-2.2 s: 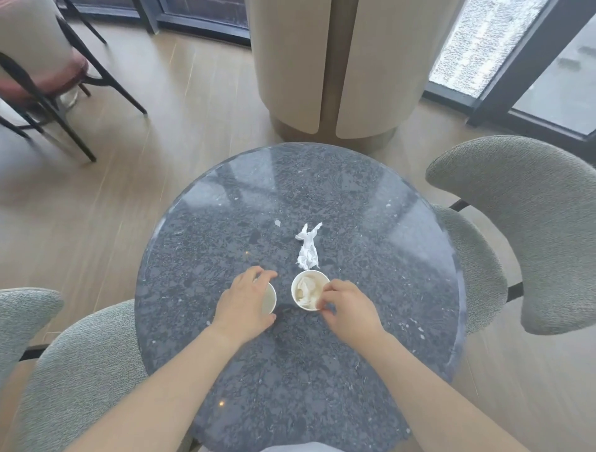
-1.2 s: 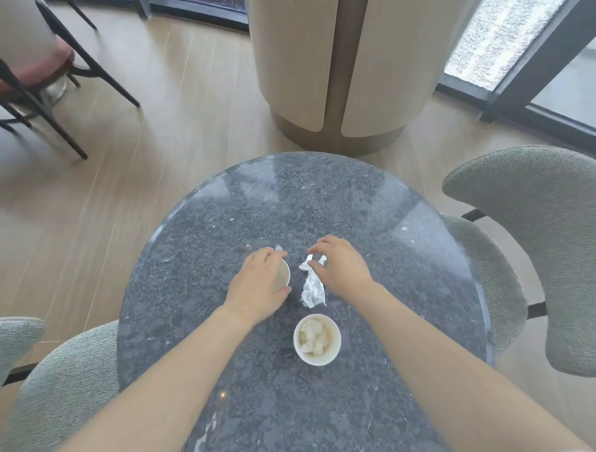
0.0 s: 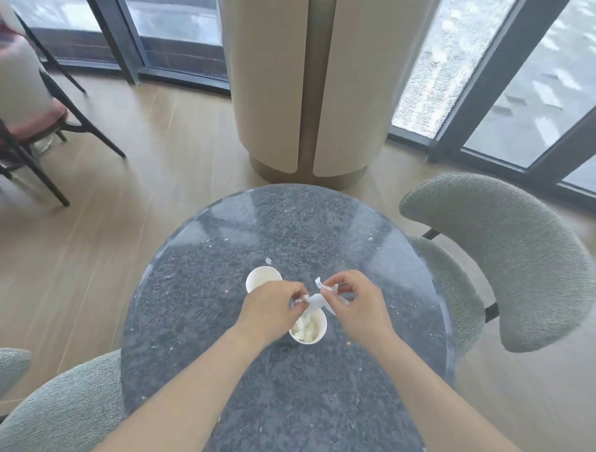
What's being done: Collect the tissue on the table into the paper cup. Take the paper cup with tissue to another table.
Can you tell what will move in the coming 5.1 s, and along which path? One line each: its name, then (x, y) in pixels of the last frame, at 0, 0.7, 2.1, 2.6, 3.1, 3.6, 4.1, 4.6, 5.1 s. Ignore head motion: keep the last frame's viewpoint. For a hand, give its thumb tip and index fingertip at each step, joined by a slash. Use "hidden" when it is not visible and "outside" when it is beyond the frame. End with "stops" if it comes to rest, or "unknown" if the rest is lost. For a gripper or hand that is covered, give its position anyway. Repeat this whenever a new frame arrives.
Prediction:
red paper cup with used tissues: (308, 327) (308, 327) (308, 327) (309, 304) (260, 260) (260, 286) (280, 261) (443, 353) outside
red paper cup: (264, 281) (264, 281) (264, 281) (264, 283) (256, 288) (258, 293) (270, 276) (436, 403) hidden
long crumpled white tissue: (319, 297) (304, 311) (301, 321) (312, 298) (260, 253) (258, 286) (276, 263) (435, 351) outside
left hand: (307, 300)/(307, 299) (285, 305)/(288, 304) (286, 326)/(297, 307) (270, 310)/(272, 285) (255, 292)/(233, 244) (263, 303)/(250, 260) (284, 282)/(274, 236) (450, 406)/(451, 322) outside
right hand: (322, 291)/(324, 289) (305, 323)/(308, 301) (309, 326)/(301, 319) (315, 314)/(312, 317) (267, 274)/(263, 272) (272, 298)/(269, 284) (293, 278)/(292, 266) (452, 394)/(472, 372) unknown

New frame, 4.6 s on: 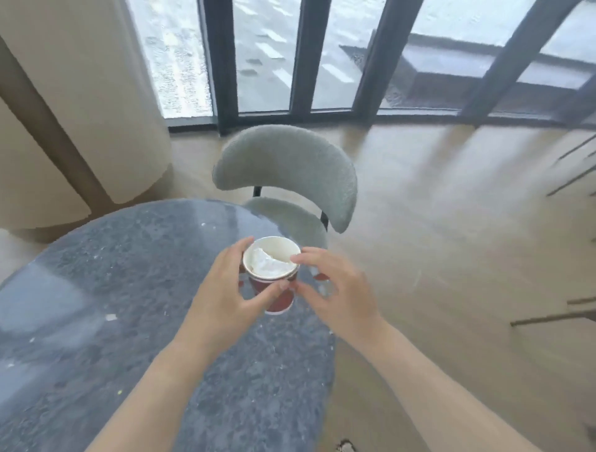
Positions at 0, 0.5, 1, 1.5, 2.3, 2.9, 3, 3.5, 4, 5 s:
red paper cup with used tissues: (272, 261) (578, 335) outside outside outside hidden hidden hidden hidden hidden
red paper cup: (275, 294) outside outside outside outside hidden hidden hidden hidden hidden
long crumpled white tissue: (267, 264) (570, 337) outside outside outside hidden hidden hidden hidden hidden
left hand: (287, 288)/(262, 237) (578, 369)/(577, 316) outside outside outside unknown
right hand: (292, 281)/(292, 258) outside outside outside outside unknown

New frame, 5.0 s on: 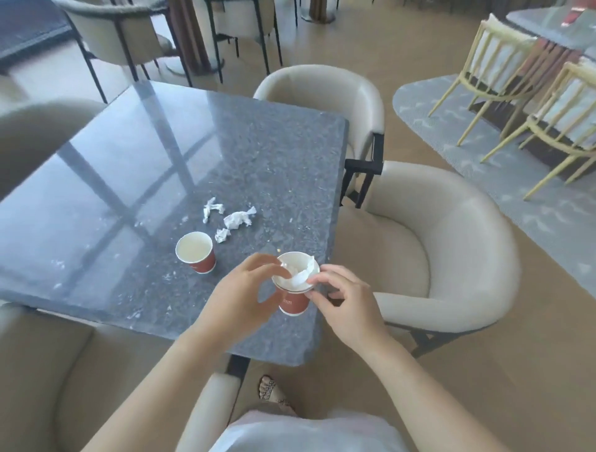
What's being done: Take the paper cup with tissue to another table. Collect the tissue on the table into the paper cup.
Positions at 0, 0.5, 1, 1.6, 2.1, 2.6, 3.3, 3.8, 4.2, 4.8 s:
red paper cup with used tissues: (296, 274) (259, 237) (244, 229) (231, 227) stops
red paper cup: (294, 301) (250, 252) hidden hidden hidden hidden hidden hidden hidden hidden
long crumpled white tissue: (299, 275) (263, 238) (246, 229) (230, 228) (230, 226) (230, 226) (230, 226) hidden hidden hidden
red paper cup with drink: (197, 253) (197, 253) (197, 253) (199, 231) (184, 219) stops
twisted white tissue: (212, 209) (212, 209) (212, 209) (212, 209) (212, 209) (212, 206) (217, 193) (225, 211) (228, 221) (231, 226)
left hand: (284, 294)/(290, 277) (241, 253)/(244, 238) (220, 240)/(202, 220) (209, 234)/(193, 214) (198, 216)/(187, 199) (208, 209)/(202, 202) (199, 192)/(204, 187) (216, 218)/(220, 201) (217, 224)/(220, 207) (218, 225)/(221, 209)
right hand: (306, 294)/(307, 282) (271, 249)/(269, 246) (256, 234)/(255, 233) (239, 236)/(226, 216) (229, 199)/(226, 196) (220, 206)/(217, 200) (225, 188)/(219, 190) (236, 206)/(227, 203) (242, 216)/(232, 212) (246, 211)/(229, 207)

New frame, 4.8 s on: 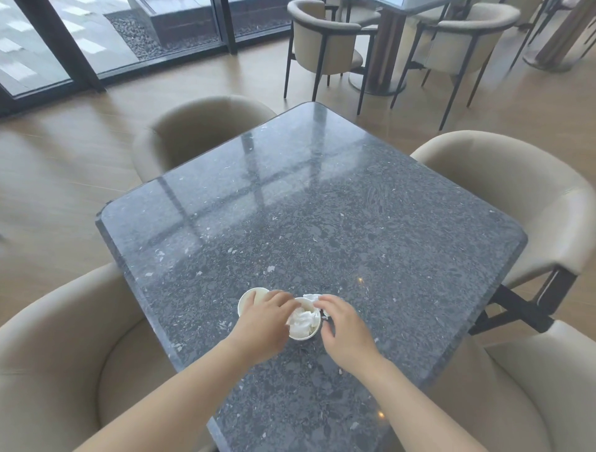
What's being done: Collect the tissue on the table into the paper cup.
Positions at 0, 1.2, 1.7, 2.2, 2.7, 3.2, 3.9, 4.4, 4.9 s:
crumpled white tissue: (313, 298) (318, 290) (324, 270) (318, 304) (308, 316) (304, 314) (303, 323) stops
small white tissue wad: hidden (294, 306) (291, 279) (294, 313) hidden hidden hidden hidden hidden
left hand: (287, 320)/(302, 299) (302, 297)/(297, 293) (294, 273)/(292, 272) (286, 316)/(294, 302) (290, 309)/(290, 313) (295, 313)/(295, 299) (276, 344)/(297, 317) (286, 298)/(286, 282) (278, 312)/(269, 306)
right hand: (326, 320)/(310, 302) (323, 290)/(323, 289) (332, 275)/(329, 277) (318, 311)/(317, 306) (312, 321)/(309, 314) (316, 310)/(313, 308) (322, 338)/(303, 314) (327, 303)/(322, 291) (316, 300)/(310, 287)

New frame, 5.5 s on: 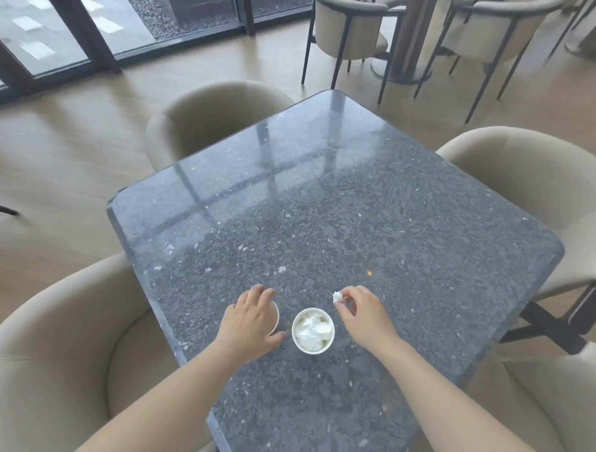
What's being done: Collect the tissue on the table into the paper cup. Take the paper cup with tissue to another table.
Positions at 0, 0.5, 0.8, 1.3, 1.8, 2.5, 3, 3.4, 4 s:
red paper cup with used tissues: (313, 331) (313, 331) (313, 331) (313, 330) (312, 342) (313, 336) (315, 334) (348, 345) outside
red paper cup with drink: (270, 317) (253, 327) (254, 327) (268, 317) (314, 317) (257, 330) (275, 345) (297, 350) outside
crumpled white tissue: (315, 331) (315, 331) (315, 331) (314, 328) (313, 342) (314, 336) (316, 334) (349, 345) outside
small white tissue scrap: (338, 297) (262, 317) hidden hidden hidden hidden hidden hidden hidden
left hand: (288, 331)/(273, 288) (265, 336)/(246, 297) (267, 342)/(251, 295) (278, 325)/(266, 282) (323, 325)/(308, 266) (273, 331)/(254, 281) (289, 350)/(273, 303) (317, 353)/(301, 295) (396, 434)/(399, 359)
right hand: (336, 298)/(337, 299) (270, 313)/(271, 297) (299, 325)/(302, 299) (309, 333)/(314, 302) (316, 325)/(330, 281) (305, 356)/(317, 304) (308, 353)/(320, 303) (335, 364)/(356, 315) outside/(444, 402)

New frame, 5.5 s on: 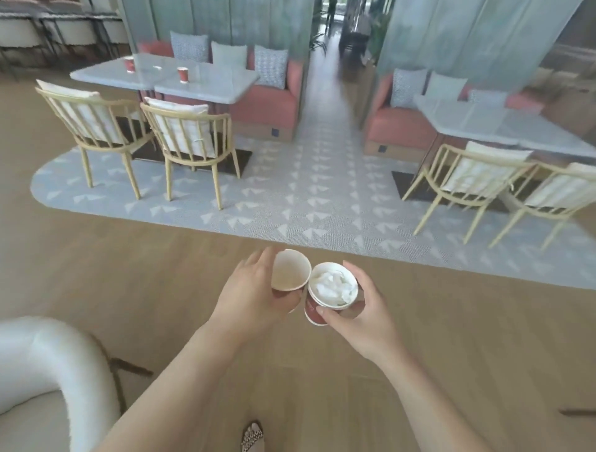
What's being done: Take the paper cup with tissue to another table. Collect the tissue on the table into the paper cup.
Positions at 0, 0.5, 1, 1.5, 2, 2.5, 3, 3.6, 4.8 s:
red paper cup with used tissues: (331, 290) (346, 196) (295, 134) (240, 99) (228, 77) (244, 68) (250, 57) (230, 58) (210, 64)
red paper cup: (316, 312) (333, 212) (289, 148) (239, 113) (226, 87) (241, 76) (248, 65) (232, 64) (213, 71)
red paper cup with drink: (289, 275) (319, 189) (275, 133) (222, 104) (215, 84) (232, 72) (240, 59) (220, 58) (207, 70)
crumpled white tissue: (332, 287) (347, 194) (296, 132) (240, 98) (229, 77) (244, 67) (250, 56) (230, 57) (210, 65)
left hand: (304, 290)/(287, 247) (325, 198)/(322, 170) (283, 137)/(275, 122) (232, 106)/(216, 98) (221, 87)/(213, 78) (238, 75)/(234, 76) (243, 60)/(241, 62) (223, 59)/(224, 61) (210, 70)/(209, 72)
right hand: (317, 313)/(339, 263) (333, 208)/(357, 186) (287, 143)/(298, 130) (237, 111)/(238, 96) (226, 88)/(228, 76) (241, 76)/(243, 74) (248, 64)/(248, 64) (230, 63)/(230, 63) (212, 69)/(212, 71)

